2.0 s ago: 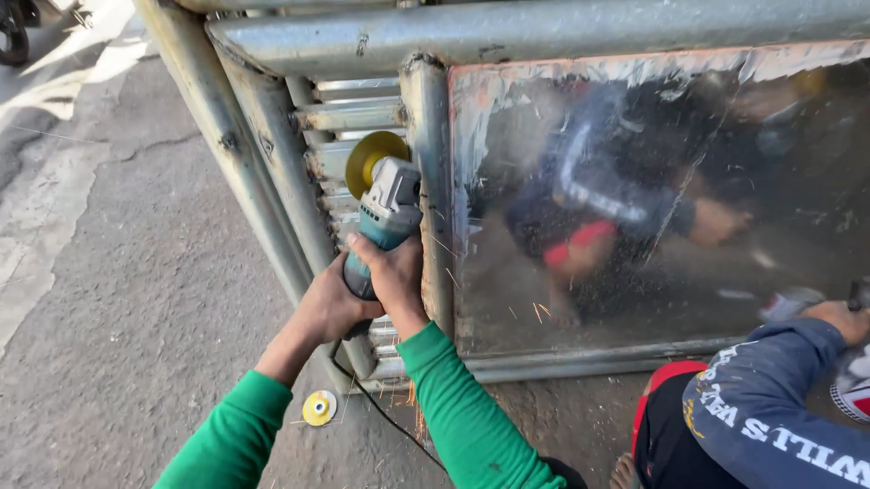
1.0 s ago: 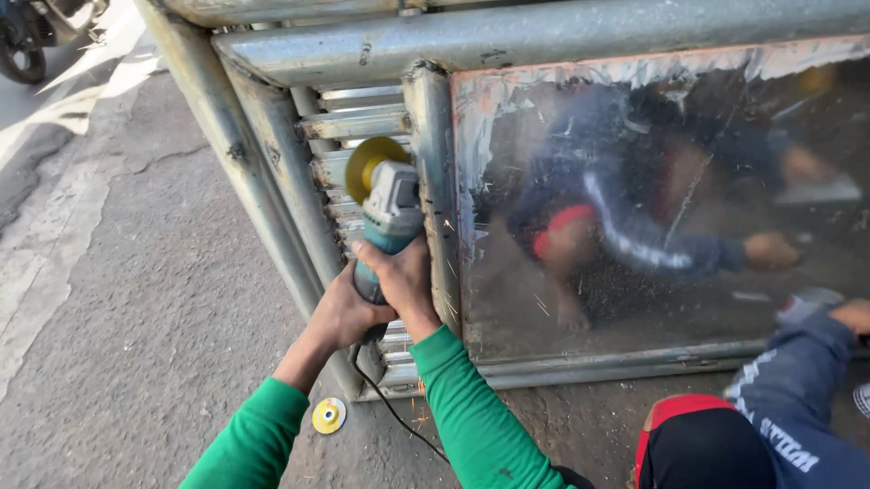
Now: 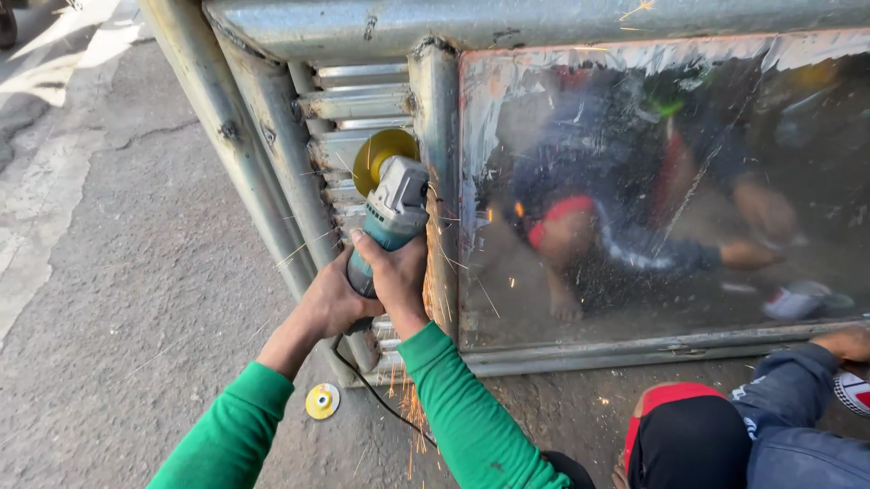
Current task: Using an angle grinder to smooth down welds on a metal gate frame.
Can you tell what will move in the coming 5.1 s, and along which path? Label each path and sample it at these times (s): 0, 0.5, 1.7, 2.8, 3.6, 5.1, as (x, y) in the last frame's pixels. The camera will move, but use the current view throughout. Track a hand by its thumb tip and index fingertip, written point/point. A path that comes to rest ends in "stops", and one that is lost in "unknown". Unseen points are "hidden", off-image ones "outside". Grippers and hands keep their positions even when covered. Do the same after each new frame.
teal angle grinder with yellow disc: (391, 217) (394, 224) (396, 211) (396, 177) (392, 176) (386, 178)
left hand: (394, 310)/(373, 262) (396, 319)/(375, 274) (394, 309)/(375, 262) (401, 283)/(375, 234) (400, 281)/(378, 237) (395, 278)/(375, 234)
right hand: (355, 229)/(386, 213) (357, 236)/(385, 223) (353, 227)/(379, 222) (357, 194)/(378, 203) (352, 187)/(381, 182) (349, 188)/(385, 172)

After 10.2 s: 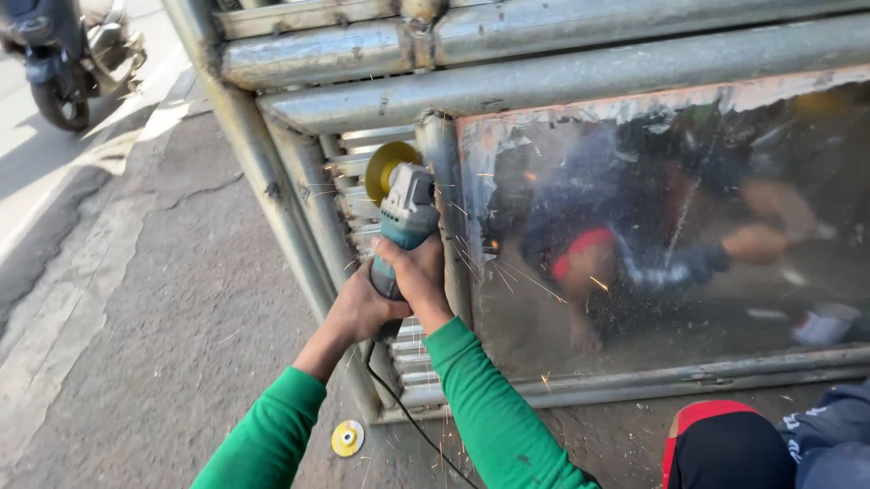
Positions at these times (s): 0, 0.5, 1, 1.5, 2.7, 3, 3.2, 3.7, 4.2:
teal angle grinder with yellow disc: (405, 221) (353, 232) (346, 253) (368, 368) (392, 371) (392, 369) (388, 358) (390, 360) (385, 355)
left hand: (418, 311)/(390, 269) (381, 318)/(352, 289) (382, 349)/(347, 320) (393, 454)/(353, 433) (402, 435)/(376, 413) (406, 433)/(383, 409) (404, 428)/(379, 404) stops
right hand: (372, 234)/(394, 221) (321, 249)/(351, 229) (319, 276)/(341, 264) (347, 383)/(358, 378) (370, 387)/(388, 372) (372, 385)/(389, 369) (365, 380)/(385, 362) stops

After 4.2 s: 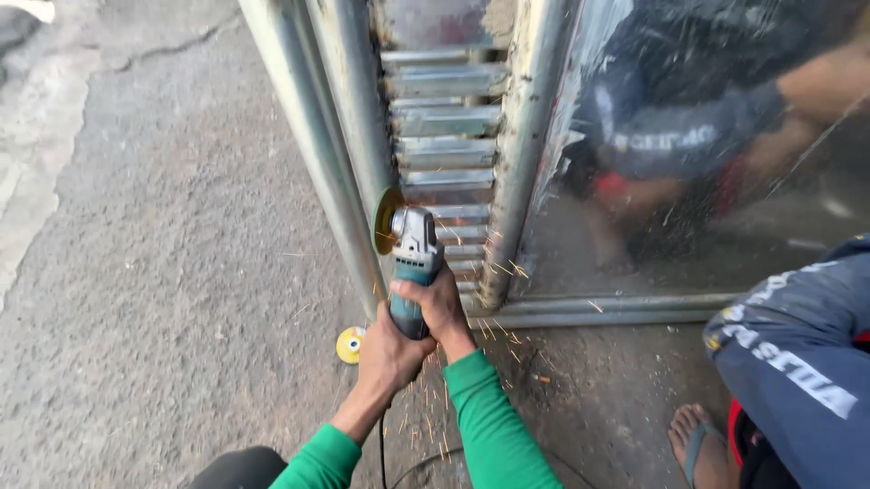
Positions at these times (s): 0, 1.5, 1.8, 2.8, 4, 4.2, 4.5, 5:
left hand: (432, 346)/(400, 315) (433, 334)/(401, 306) (443, 336)/(406, 307) (446, 332)/(408, 306) (444, 336)/(406, 311) (438, 339)/(402, 312) stops

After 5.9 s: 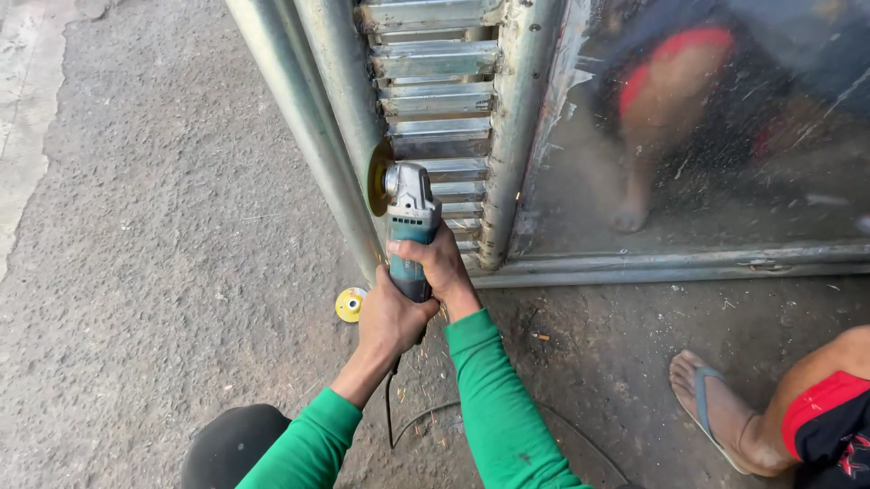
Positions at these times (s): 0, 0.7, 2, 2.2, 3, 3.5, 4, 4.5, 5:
teal angle grinder with yellow disc: (411, 220) (408, 228) (411, 221) (399, 233) (412, 240) (419, 266) (423, 249) (398, 203) (406, 187)
left hand: (437, 304)/(399, 279) (433, 308)/(397, 283) (423, 299)/(388, 269) (416, 308)/(384, 282) (422, 315)/(395, 287) (421, 339)/(399, 311) (445, 314)/(412, 290) (440, 286)/(397, 258) (455, 279)/(405, 252)
right hand: (380, 243)/(399, 227) (385, 253)/(404, 234) (382, 242)/(401, 221) (376, 252)/(393, 234) (387, 258)/(407, 241) (394, 282)/(416, 264) (402, 271)/(421, 247) (372, 225)/(399, 189) (378, 208)/(396, 191)

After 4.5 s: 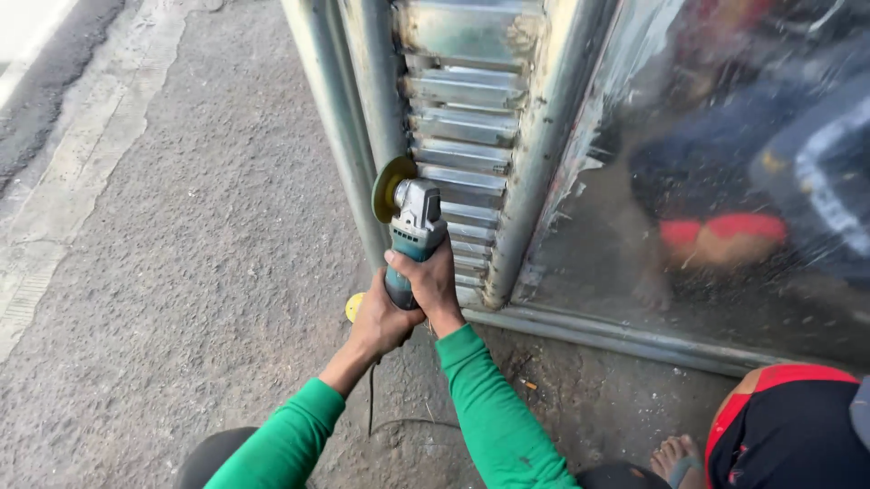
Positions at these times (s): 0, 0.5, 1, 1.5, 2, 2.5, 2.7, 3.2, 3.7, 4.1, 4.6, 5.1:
teal angle grinder with yellow disc: (412, 234) (421, 223) (422, 214) (422, 222) (422, 222) (424, 222) (424, 222) (424, 221) (423, 223) (426, 234) (427, 220) (427, 218)
left hand: (432, 316)/(402, 281) (444, 314)/(408, 278) (448, 303)/(412, 270) (444, 304)/(412, 272) (441, 301)/(408, 269) (442, 298)/(409, 270) (442, 298)/(409, 269) (443, 298)/(409, 268) (440, 301)/(408, 274) (452, 321)/(412, 291) (442, 303)/(408, 272) (446, 300)/(412, 277)
right hand: (383, 249)/(417, 220) (391, 237)/(414, 222) (390, 235)/(418, 214) (391, 243)/(420, 217) (394, 245)/(416, 225) (402, 238)/(418, 220) (398, 242)/(415, 226) (399, 240)/(416, 224) (398, 241)/(415, 226) (400, 249)/(417, 242) (399, 236)/(416, 227) (404, 237)/(418, 224)

